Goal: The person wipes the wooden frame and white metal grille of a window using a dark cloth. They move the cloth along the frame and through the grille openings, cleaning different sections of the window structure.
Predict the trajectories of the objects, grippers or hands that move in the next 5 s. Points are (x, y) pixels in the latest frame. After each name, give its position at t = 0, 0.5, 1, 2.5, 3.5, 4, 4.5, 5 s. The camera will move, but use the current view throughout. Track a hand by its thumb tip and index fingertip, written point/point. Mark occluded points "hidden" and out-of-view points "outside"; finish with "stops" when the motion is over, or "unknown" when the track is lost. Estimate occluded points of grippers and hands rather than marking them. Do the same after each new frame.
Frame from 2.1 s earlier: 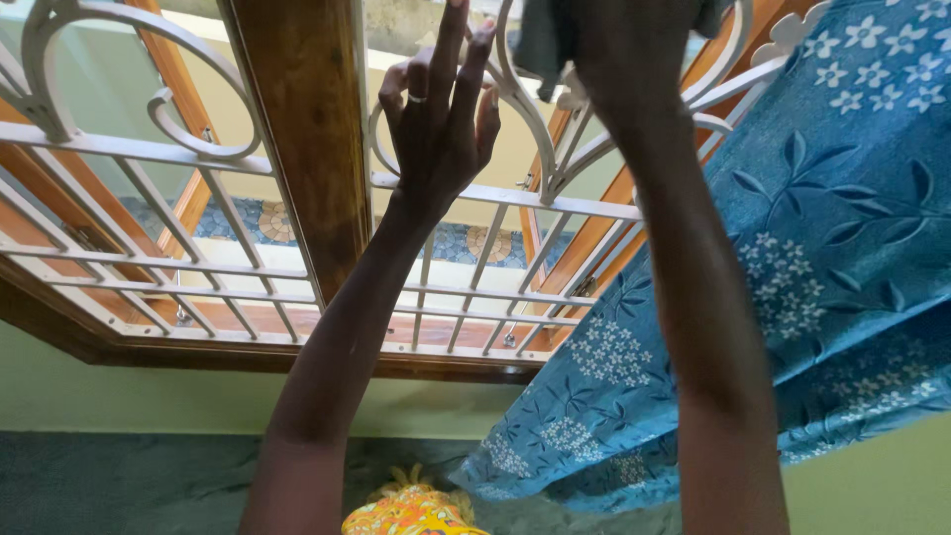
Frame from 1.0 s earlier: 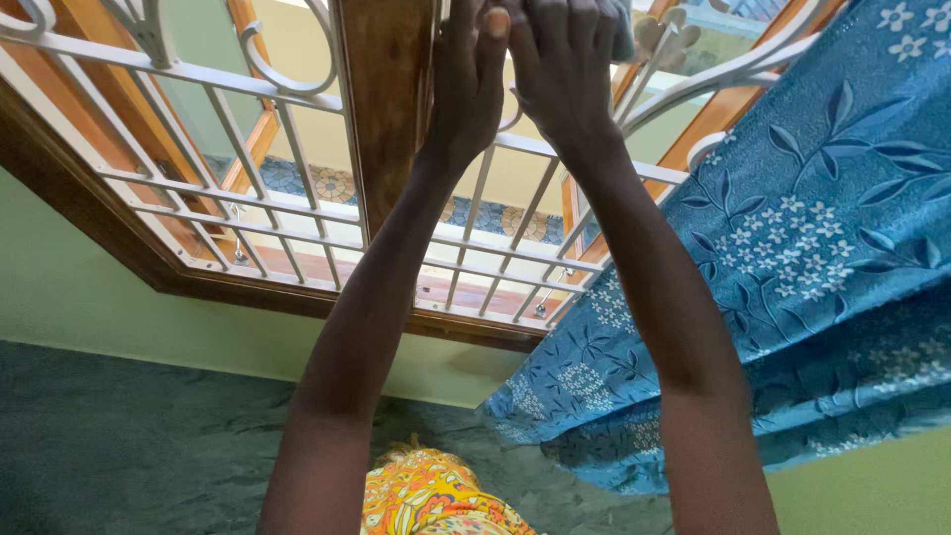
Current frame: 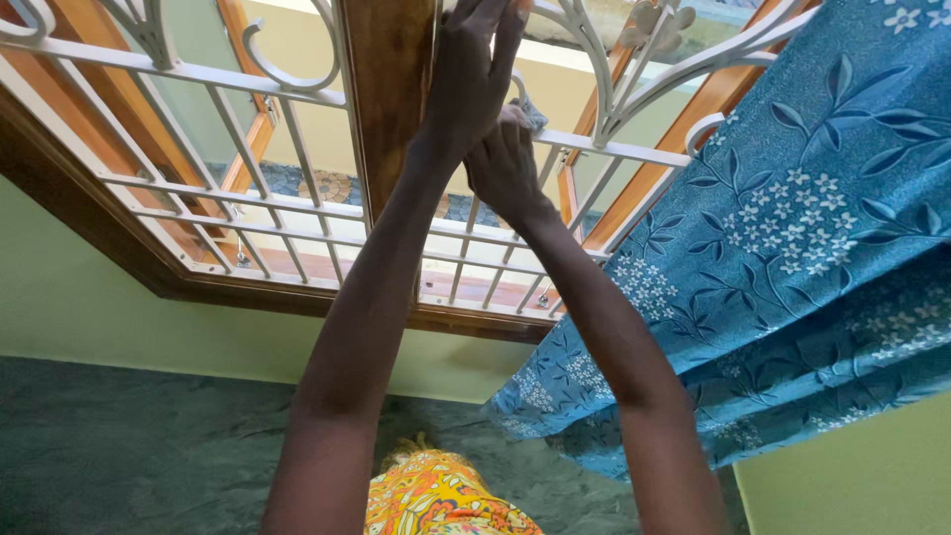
dark grey cleaning cloth: (528, 116) (698, 147) (777, 195) (521, 201) (551, 247) (616, 176) (598, 188) (570, 238)
left hand: (515, 9)/outside (509, 22)/outside (514, 36)/outside (509, 43)/outside (548, 253)/(552, 241) (586, 202)/(581, 166) (583, 242)/(591, 199) (564, 272)/(560, 237)
right hand: (468, 141)/(465, 117) (684, 159)/(678, 129) (760, 194)/(795, 177) (526, 206)/(524, 191) (568, 254)/(573, 239) (614, 190)/(607, 174) (599, 187)/(600, 186) (590, 243)/(594, 235)

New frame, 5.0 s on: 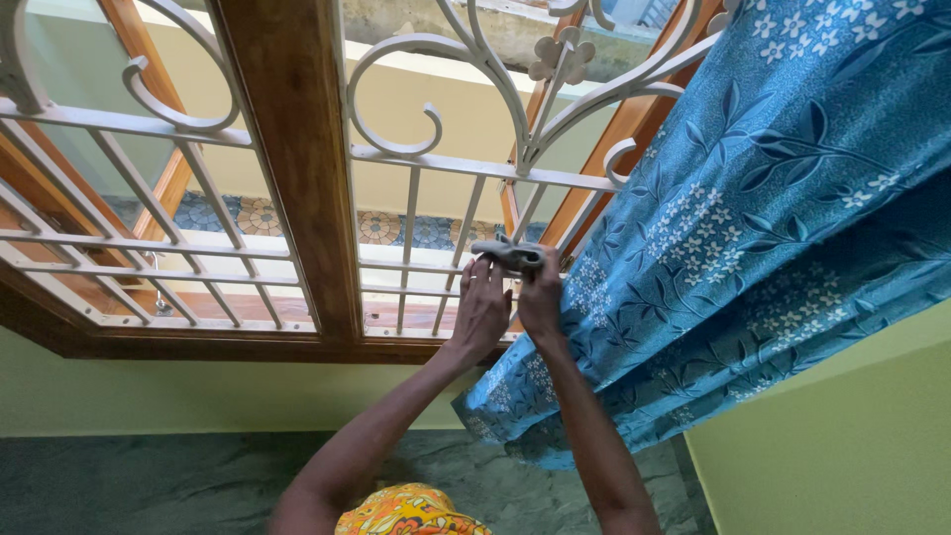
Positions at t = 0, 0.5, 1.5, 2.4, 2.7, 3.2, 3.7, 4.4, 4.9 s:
dark grey cleaning cloth: (510, 257) (601, 200) (620, 222) (459, 272) (467, 275) (480, 279) (491, 283) (487, 317) (497, 313)
left hand: (507, 290)/(500, 256) (577, 228)/(585, 191) (520, 293)/(529, 259) (452, 289)/(426, 256) (406, 259)/(390, 218) (427, 242)/(418, 240) stops
right hand: (529, 260)/(533, 252) (597, 195)/(604, 196) (627, 217)/(636, 207) (455, 287)/(462, 270) (366, 284)/(371, 260) (394, 290)/(386, 272) (495, 303)/(481, 293) (477, 313)/(496, 305) (366, 317)/(365, 297)

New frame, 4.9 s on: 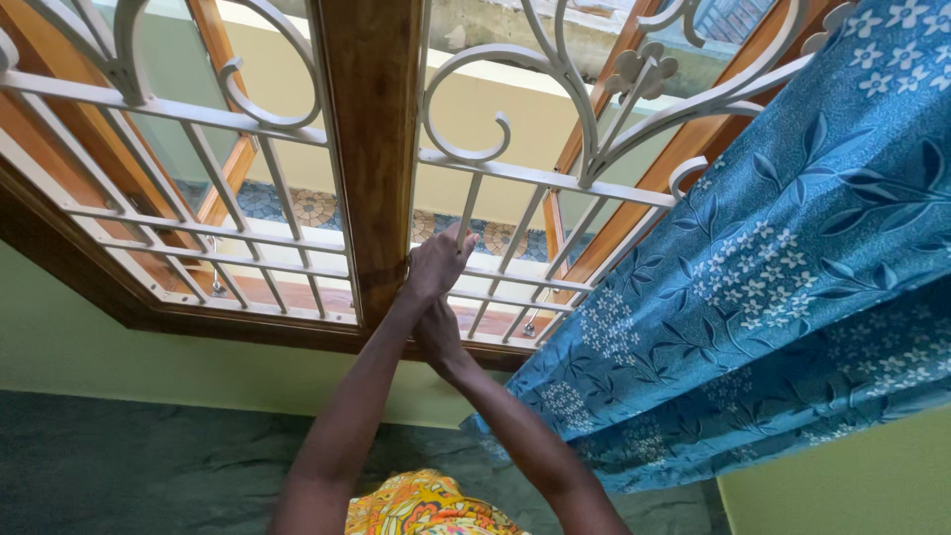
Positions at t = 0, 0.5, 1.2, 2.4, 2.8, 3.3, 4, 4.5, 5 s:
dark grey cleaning cloth: (539, 316) (550, 313) (556, 320) (505, 357) (511, 327) (524, 323) (493, 330) (481, 312) (457, 326)
left hand: (475, 236)/(465, 236) (475, 237)/(463, 235) (466, 240)/(454, 252) (489, 350)/(488, 343) (485, 325)/(482, 321) (519, 318)/(523, 312) (475, 333)/(477, 322) (470, 317)/(472, 310) (430, 333)/(430, 323)
right hand: (408, 310)/(409, 291) (548, 321)/(549, 310) (565, 322)/(573, 311) (524, 362)/(521, 344) (541, 322)/(540, 308) (526, 308)/(529, 300) (494, 328)/(499, 319) (483, 312)/(482, 308) (466, 327)/(466, 317)

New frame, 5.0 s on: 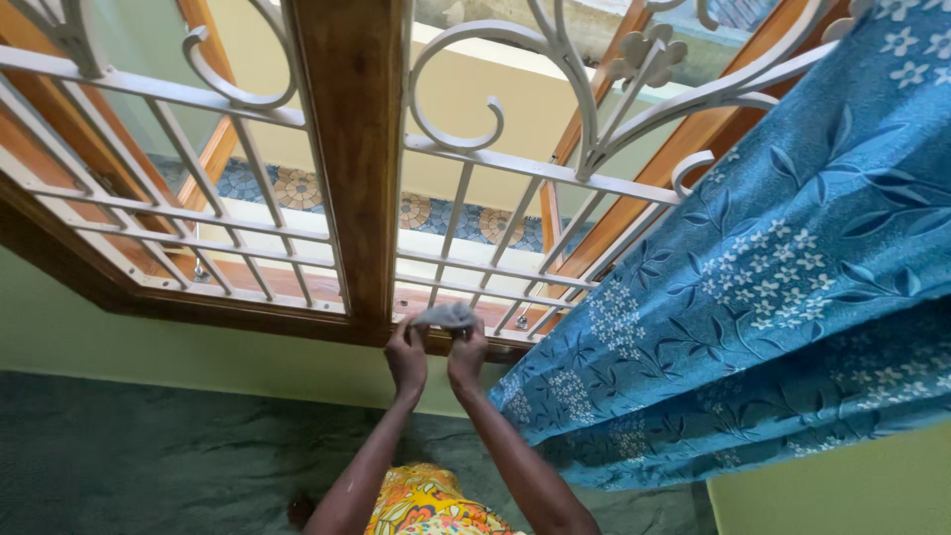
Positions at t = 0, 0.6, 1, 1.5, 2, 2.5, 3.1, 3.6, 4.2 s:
dark grey cleaning cloth: (444, 318) (430, 312) (434, 311) (421, 266) (430, 263) (619, 283) (660, 226) (619, 239) (582, 217)
left hand: (416, 324)/(417, 314) (423, 324)/(423, 311) (419, 327)/(409, 305) (396, 233)/(332, 209) (414, 230)/(326, 192) (415, 232)/(334, 198) (409, 238)/(327, 207) (404, 236)/(326, 204) (407, 243)/(329, 210)
right hand: (453, 319)/(454, 309) (422, 314)/(424, 300) (433, 309)/(435, 300) (421, 278)/(426, 265) (448, 275)/(435, 254) (618, 294)/(612, 283) (669, 232)/(679, 219) (625, 243)/(647, 234) (588, 225)/(618, 212)

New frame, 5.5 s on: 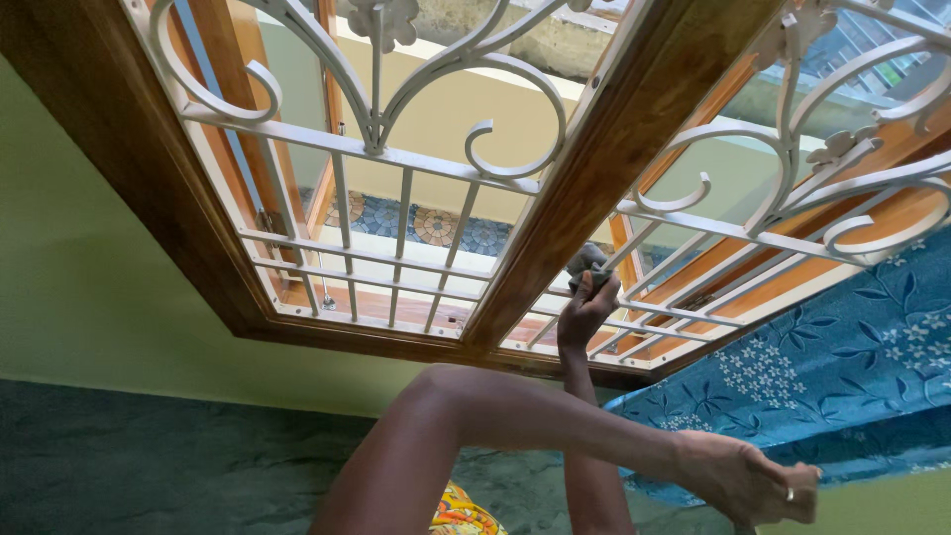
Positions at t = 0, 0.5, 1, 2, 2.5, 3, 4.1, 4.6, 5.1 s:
dark grey cleaning cloth: (588, 267) (523, 275) (637, 89) (537, 286) (513, 369) (502, 364) (536, 287) (542, 287) (531, 260)
left hand: (773, 507)/(773, 489) (594, 332)/(609, 308) (663, 163)/(706, 112) (536, 326)/(562, 306) (482, 370)/(486, 351) (493, 345)/(490, 342) (553, 321)/(558, 311) (521, 279)/(519, 257) (513, 279)/(507, 259)
right hand: (590, 272)/(604, 267) (509, 293)/(532, 279) (591, 134)/(640, 119) (510, 286)/(544, 286) (517, 360)/(526, 348) (545, 357)/(526, 341) (558, 271)/(570, 262) (565, 270)/(576, 268) (522, 281)/(546, 255)

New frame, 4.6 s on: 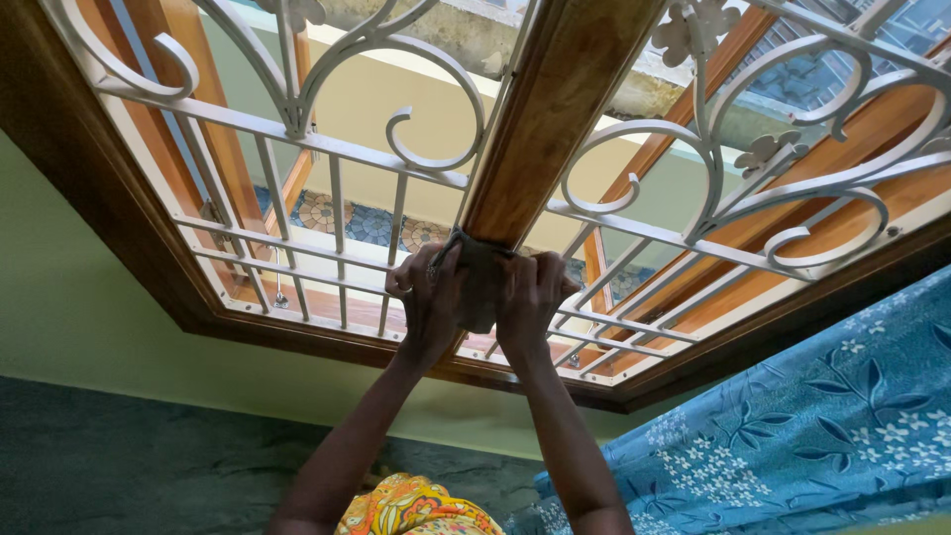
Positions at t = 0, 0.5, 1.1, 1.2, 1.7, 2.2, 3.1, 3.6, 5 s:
dark grey cleaning cloth: (478, 282) (471, 256) (467, 231) (475, 207) (520, 80) (520, 40) (463, 273) (410, 331) (502, 367)
left hand: (461, 274)/(457, 251) (453, 274)/(447, 254) (505, 273)/(501, 235) (521, 245)/(520, 207) (625, 122)/(616, 73) (601, 93)/(621, 15) (472, 317)/(480, 289) (430, 364)/(439, 341) (434, 281)/(433, 260)
right hand: (501, 266)/(511, 265) (462, 277)/(484, 251) (466, 236)/(509, 213) (480, 209)/(526, 182) (557, 101)/(613, 55) (555, 121)/(595, 78) (456, 283)/(488, 268) (422, 327)/(452, 314) (525, 361)/(520, 363)

